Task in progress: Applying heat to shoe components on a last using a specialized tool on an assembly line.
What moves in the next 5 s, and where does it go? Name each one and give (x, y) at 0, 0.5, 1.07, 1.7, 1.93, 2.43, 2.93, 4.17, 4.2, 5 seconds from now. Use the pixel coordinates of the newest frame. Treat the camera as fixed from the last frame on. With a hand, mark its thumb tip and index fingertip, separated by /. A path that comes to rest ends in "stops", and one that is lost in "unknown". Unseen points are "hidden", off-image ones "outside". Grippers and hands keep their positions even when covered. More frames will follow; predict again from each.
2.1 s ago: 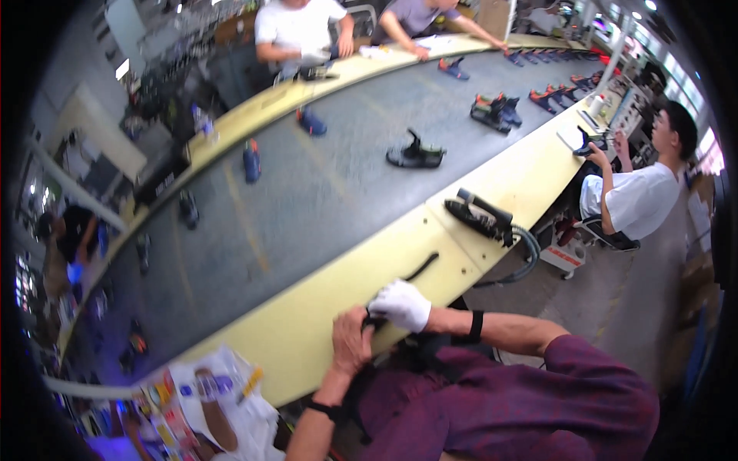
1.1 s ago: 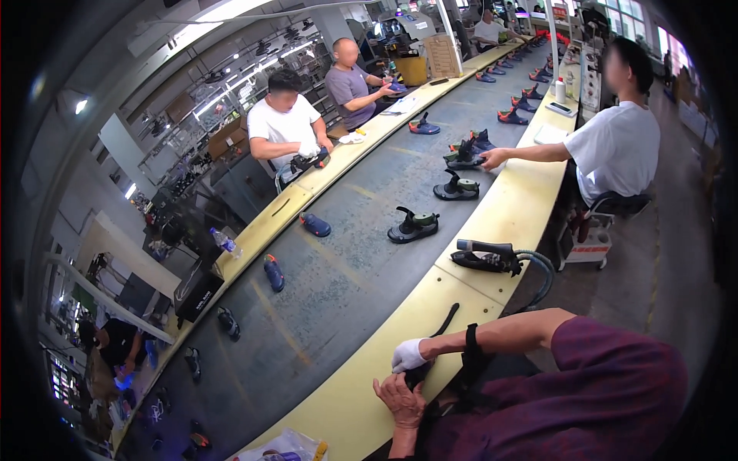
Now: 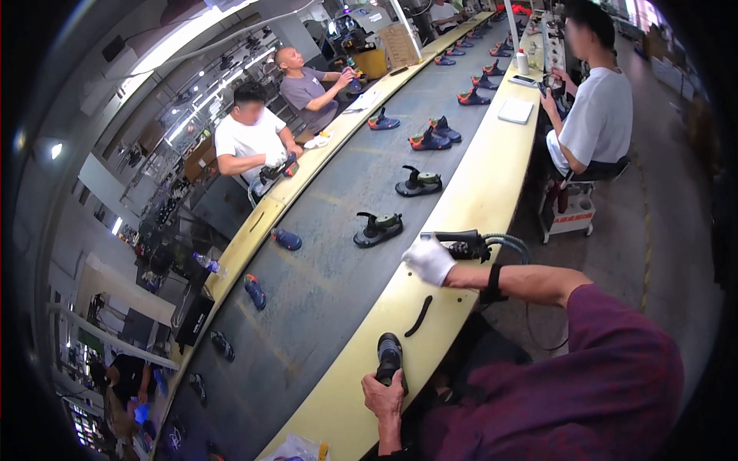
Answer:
black handheld iron with hose: (459, 245) (449, 252) (386, 354) (444, 277) (443, 261) (436, 274) (412, 345) (414, 328) (414, 322) (449, 275)
black shoe on green last: (390, 358) (392, 368) (403, 356) (417, 326) (411, 336) (407, 369) (402, 364) (393, 375) (391, 378) (328, 369)
left hand: (401, 371)/(378, 375) (392, 374)/(383, 380) (395, 379)/(393, 371) (422, 352)/(399, 349) (401, 369)/(386, 345) (409, 389)/(381, 369) (399, 387)/(373, 372) (392, 392)/(370, 373) (388, 394)/(367, 373) (324, 365)/(311, 359)
right hand: (408, 268)/(408, 259) (428, 261)/(433, 246) (391, 364)/(396, 348) (434, 293)/(436, 279) (427, 267)/(430, 255) (414, 283)/(424, 274) (416, 357)/(420, 343) (418, 346)/(424, 331) (417, 340)/(424, 326) (428, 276)/(435, 272)

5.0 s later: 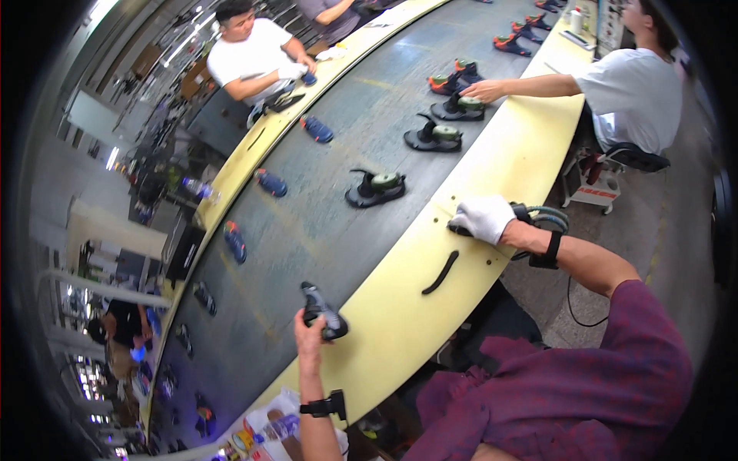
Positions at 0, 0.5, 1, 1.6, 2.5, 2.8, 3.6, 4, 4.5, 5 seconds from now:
black handheld iron with hose: (475, 225) (494, 228) (488, 229) (484, 222) (478, 224) stops
black shoe on green last: (323, 311) (270, 312) stops
black shoe on green last: (376, 190) (376, 190) (362, 205) (398, 292) (389, 341) (393, 341) (374, 356) (374, 358) (374, 356) (374, 350)
left hand: (322, 317)/(306, 308) (313, 274)/(293, 260) (371, 192)/(357, 213) (374, 314)/(376, 294) (373, 315)/(377, 312) (374, 318)/(377, 315) (410, 366)/(396, 352) (407, 366)/(401, 348) (394, 368)/(388, 355) (401, 343)/(378, 334)
right hand: (455, 225)/(463, 220) (443, 231)/(456, 223) (438, 232)/(450, 226) (440, 223)/(443, 214) (404, 326)/(386, 320) (402, 322)/(390, 324) (414, 320)/(388, 324) (410, 326)/(390, 327) (405, 336)/(391, 326) (404, 339)/(393, 327)

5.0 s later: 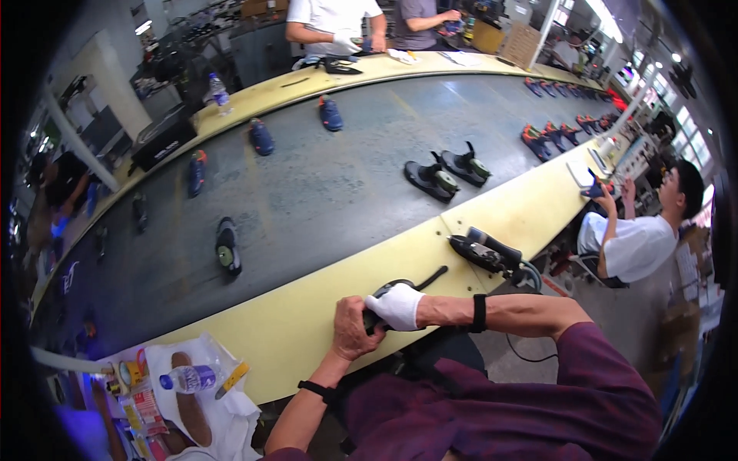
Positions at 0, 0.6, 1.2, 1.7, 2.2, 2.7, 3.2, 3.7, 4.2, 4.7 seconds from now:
black handheld iron with hose: (484, 251) (484, 251) (484, 251) (484, 251) (484, 251) (481, 244) (407, 290) (426, 302) (475, 245) (488, 238)
black shoe on green last: (381, 309) (381, 302) (377, 314) (380, 312) (380, 309) (399, 297) (399, 306) (403, 294) (428, 295) (433, 298)
left hand: (381, 321)/(367, 301) (370, 318)/(357, 296) (381, 324)/(368, 304) (381, 324)/(364, 307) (382, 322)/(360, 302) (397, 307)/(370, 315) (391, 321)/(382, 318) (403, 316)/(385, 309) (396, 304)/(423, 267) (417, 321)/(405, 291)
right hand: (382, 320)/(376, 303) (406, 310)/(392, 301) (364, 295)/(369, 296) (357, 304)/(358, 299) (358, 284)/(358, 277) (468, 233)/(472, 224) (422, 306)/(420, 293) (441, 317)/(445, 308) (463, 234)/(465, 227) (490, 246)/(488, 239)

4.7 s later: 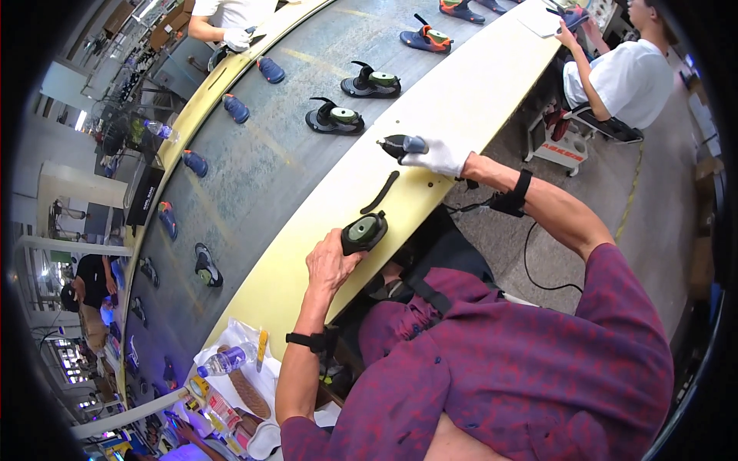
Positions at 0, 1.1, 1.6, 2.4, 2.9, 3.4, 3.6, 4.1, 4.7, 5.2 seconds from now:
black handheld iron with hose: (409, 149) (376, 204) (386, 199) (396, 176) (425, 138) (429, 139) stops
black shoe on green last: (363, 233) (354, 236) (358, 239) (339, 249) (301, 241) (244, 223) (234, 223) stops
black shoe on green last: (334, 119) (334, 119) (334, 119) (334, 119) (334, 119) (334, 119) (334, 119) (326, 132) (346, 214) (320, 243)
left hand: (363, 256)/(343, 232) (367, 252)/(339, 226) (363, 250)/(342, 223) (337, 268)/(319, 242) (316, 235)/(283, 239) (247, 215)/(237, 218) (274, 184)/(248, 178) (335, 133)/(329, 141) (344, 254)/(335, 226) (329, 240)/(332, 234)
right hand: (403, 161)/(404, 152) (384, 228)/(389, 208) (395, 218)/(402, 206) (397, 195)/(389, 174) (409, 122)/(418, 121) (409, 130)/(418, 122) (410, 130)/(421, 123) (409, 128)/(422, 123) (369, 188)/(365, 181) (355, 233)/(340, 224)

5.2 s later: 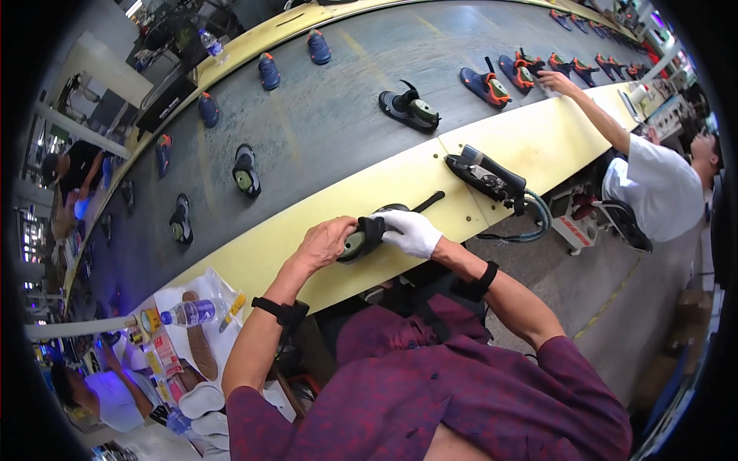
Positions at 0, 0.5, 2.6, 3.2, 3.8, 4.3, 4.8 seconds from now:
black shoe on green last: (364, 236) (357, 229) (333, 248) (350, 252) (379, 250) (383, 256) (381, 239)
left hand: (355, 230)/(358, 225) (350, 212)/(348, 214) (357, 250)/(346, 230) (362, 257)/(352, 239) (372, 258)/(358, 242) (369, 259)/(352, 237) (364, 235)/(349, 232)
right hand: (385, 234)/(373, 219) (381, 230)/(360, 224) (362, 246)/(360, 230) (361, 232)/(364, 230) (354, 235)/(355, 233) (355, 221)/(353, 218) (469, 156)/(475, 143)

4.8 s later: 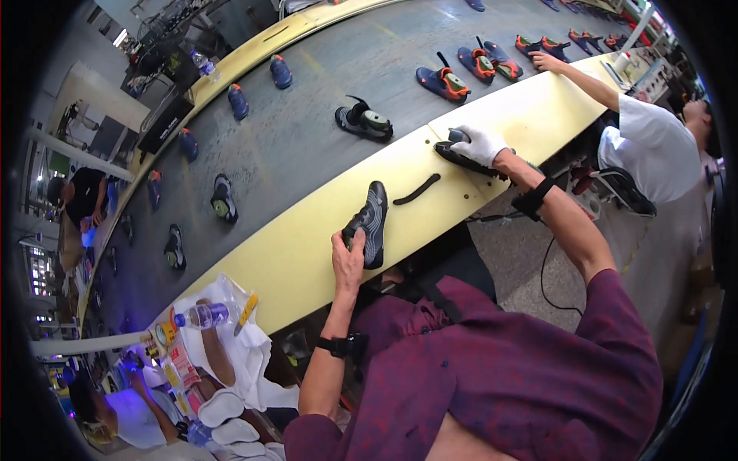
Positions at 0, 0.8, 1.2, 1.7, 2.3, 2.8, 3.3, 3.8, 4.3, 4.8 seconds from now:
black handheld iron with hose: (467, 153) (387, 246) (425, 207) (480, 199) (454, 215) (448, 200) (481, 147) (484, 150) (489, 151) (498, 155)
black shoe on green last: (369, 225) (369, 223) (384, 225) (404, 222) (407, 221) (405, 220) (358, 220) (274, 189) (249, 185) (249, 185)
left hand: (360, 230)/(347, 230) (357, 239)/(359, 232) (385, 247)/(368, 234) (390, 227)/(413, 193) (419, 237)/(400, 202) (413, 235)/(399, 200) (376, 241)/(342, 222) (271, 187)/(263, 184) (351, 139)/(332, 153) (338, 145)/(340, 135)
right hand: (451, 144)/(457, 132) (396, 265)/(403, 249) (426, 226)/(423, 204) (482, 218)/(487, 208) (463, 241)/(470, 228) (454, 224)/(458, 215) (461, 145)/(470, 140) (458, 139)/(467, 141) stops

